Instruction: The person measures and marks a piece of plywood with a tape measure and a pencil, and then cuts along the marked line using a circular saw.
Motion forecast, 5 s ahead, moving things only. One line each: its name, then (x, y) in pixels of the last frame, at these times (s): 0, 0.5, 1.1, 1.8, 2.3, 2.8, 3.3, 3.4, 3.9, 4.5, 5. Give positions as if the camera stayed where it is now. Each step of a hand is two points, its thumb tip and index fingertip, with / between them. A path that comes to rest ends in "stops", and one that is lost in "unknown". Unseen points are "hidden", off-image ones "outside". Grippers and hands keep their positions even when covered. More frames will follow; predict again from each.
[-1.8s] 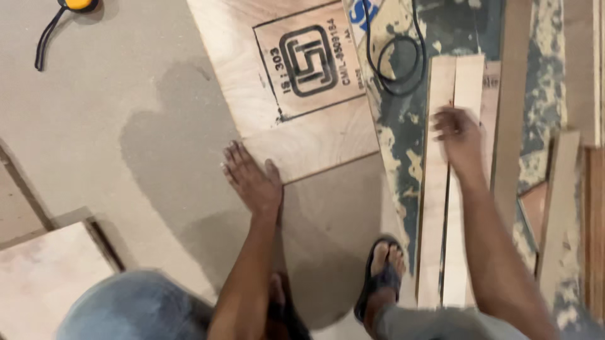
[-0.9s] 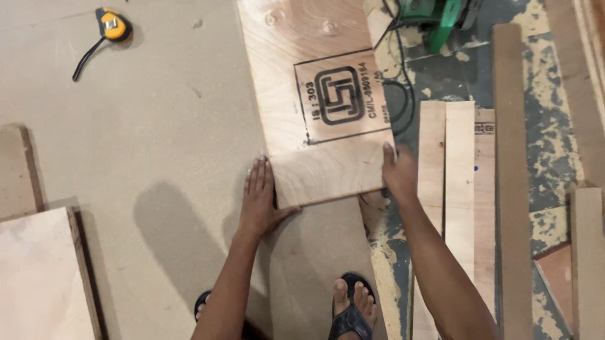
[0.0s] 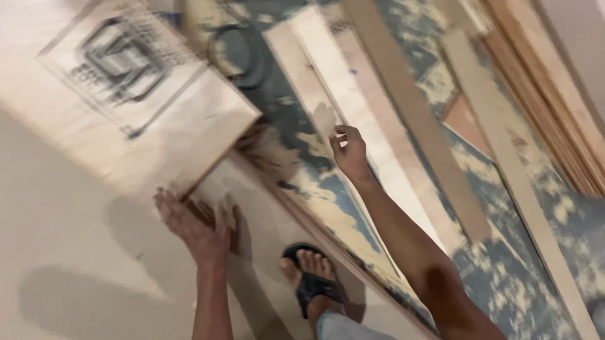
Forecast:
long brown MDF guide strip: (416, 113) (406, 96) (370, 49) (272, 99) (122, 112) (66, 86) (106, 96) (105, 93) (107, 90) (84, 76) (8, 6)
left hand: (223, 202)/(169, 190) (313, 166)/(300, 144) (313, 176)/(307, 158) (340, 196)/(343, 191) (131, 114)/(103, 102) (125, 141)/(105, 124) (152, 142)/(120, 127) (152, 141)/(120, 127) (153, 141)/(123, 128) (124, 108)/(76, 90) (77, 42)/(36, 19)
right hand: (335, 136)/(339, 128) (409, 148)/(431, 128) (415, 152)/(434, 145) (379, 209)/(386, 198) (314, 221)/(318, 199) (217, 178)/(218, 152) (224, 165)/(224, 147) (225, 164)/(226, 146) (227, 166)/(228, 149) (229, 168)/(232, 151) (241, 171)/(241, 155)

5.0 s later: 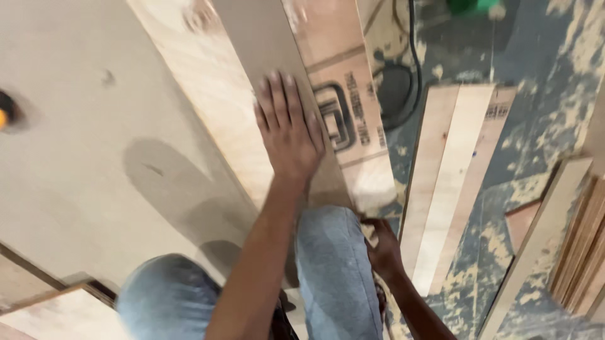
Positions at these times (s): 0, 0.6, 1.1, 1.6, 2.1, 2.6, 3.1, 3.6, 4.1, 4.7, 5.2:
long brown MDF guide strip: (269, 61) outside outside outside outside outside outside outside (265, 25) (298, 116) (264, 59)
green circular saw: (473, 7) (473, 7) (473, 7) (473, 7) (473, 7) (473, 7) (473, 7) outside (476, 76) (418, 244) (419, 238)
left hand: (310, 115)/(286, 80) outside outside outside outside outside outside outside (305, 77)/(281, 32) (315, 122)/(305, 86) (316, 127)/(304, 88)
right hand: (360, 237)/(364, 221) outside outside outside outside outside outside outside unknown

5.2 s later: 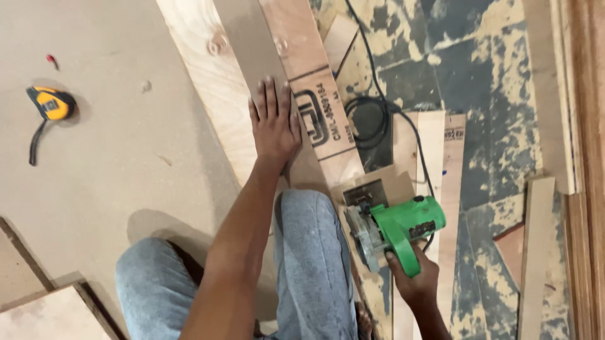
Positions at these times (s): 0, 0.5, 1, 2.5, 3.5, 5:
long brown MDF guide strip: (255, 61) (248, 37) (245, 34) outside outside (228, 16)
green circular saw: (392, 222) (384, 205) (368, 155) outside outside (408, 37)
left hand: (295, 116)/(284, 84) (294, 117)/(284, 84) (293, 117)/(284, 84) outside outside (306, 105)/(269, 76)
right hand: (390, 255)/(396, 249) (383, 232)/(390, 227) (364, 175)/(374, 170) outside outside (422, 59)/(418, 54)

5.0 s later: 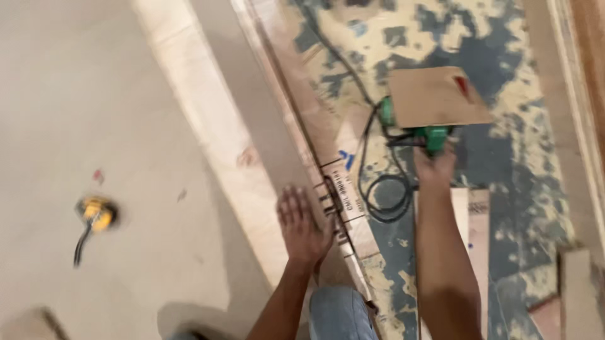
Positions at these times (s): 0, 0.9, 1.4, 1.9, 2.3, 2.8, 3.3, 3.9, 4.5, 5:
long brown MDF guide strip: (255, 123) outside outside (148, 275) outside stops
yellow and black tape measure: (97, 212) (97, 212) (97, 212) (97, 212) (97, 212) (92, 231) (318, 311) outside outside (300, 338)
short red pencil: (98, 176) hidden hidden hidden (103, 177) hidden hidden outside (345, 324) (380, 291)
left hand: (332, 209)/(296, 182) (300, 282)/(262, 263) (239, 301)/(220, 288) (217, 271)/(191, 255) (202, 259)/(173, 241) (213, 260)/(189, 241) (211, 288)/(197, 274) outside/(322, 332) outside outside/(297, 330)
right hand: (447, 141)/(442, 135) outside (258, 339)/(257, 311) (117, 216)/(98, 201) (108, 178)/(99, 175) (100, 246)/(87, 216) (305, 330)/(302, 297) outside (350, 327)/(349, 322) (382, 298)/(379, 293)

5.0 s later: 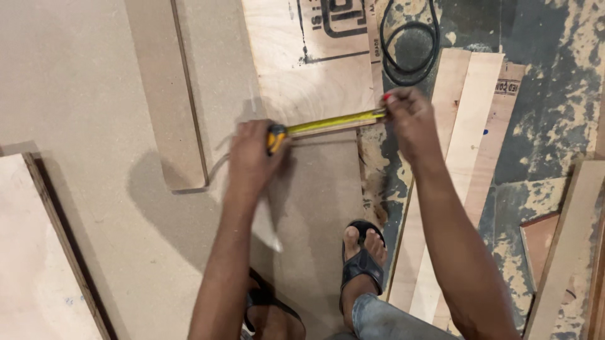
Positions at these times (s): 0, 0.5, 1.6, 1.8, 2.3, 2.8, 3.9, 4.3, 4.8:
yellow and black tape measure: (275, 139) (260, 134) stops
short red pencil: (387, 97) (389, 97) (377, 103) (364, 108) (331, 120) (332, 118) (332, 119) (333, 124) (345, 124)
left hand: (290, 144)/(273, 126) (266, 138)/(257, 119) (265, 138)/(260, 120) (264, 137)/(260, 119) (265, 138)/(261, 120) (264, 138)/(260, 120) (263, 139)/(259, 121) (263, 139)/(259, 121) (264, 133)/(261, 117)
right hand: (389, 100)/(385, 97) (388, 98)/(389, 97) (372, 106)/(374, 94) (356, 113)/(351, 101) (330, 123)/(332, 116) (335, 121)/(335, 115) (333, 122)/(332, 117) (333, 126)/(333, 120) (347, 123)/(347, 119)

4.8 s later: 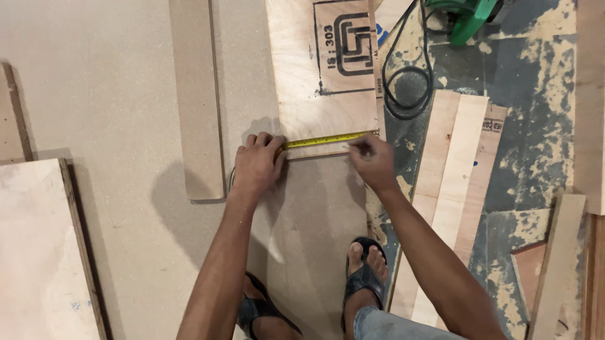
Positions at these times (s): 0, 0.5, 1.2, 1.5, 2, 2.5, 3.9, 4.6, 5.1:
stamped plywood board: (323, 71) (319, 66) (322, 38) stops
yellow and black tape measure: (279, 151) (244, 108) (214, 34) outside outside outside outside outside outside
short red pencil: (354, 147) (369, 101) (391, 36) (400, 7) outside outside outside outside hidden
left hand: (283, 152)/(281, 139) (251, 102)/(250, 93) (223, 34)/(224, 26) outside outside outside outside outside outside
right hand: (355, 146)/(355, 143) (365, 130)/(370, 141) (392, 170)/(398, 174) (399, 9)/(400, 17) outside outside outside outside (401, 51)/(405, 39)

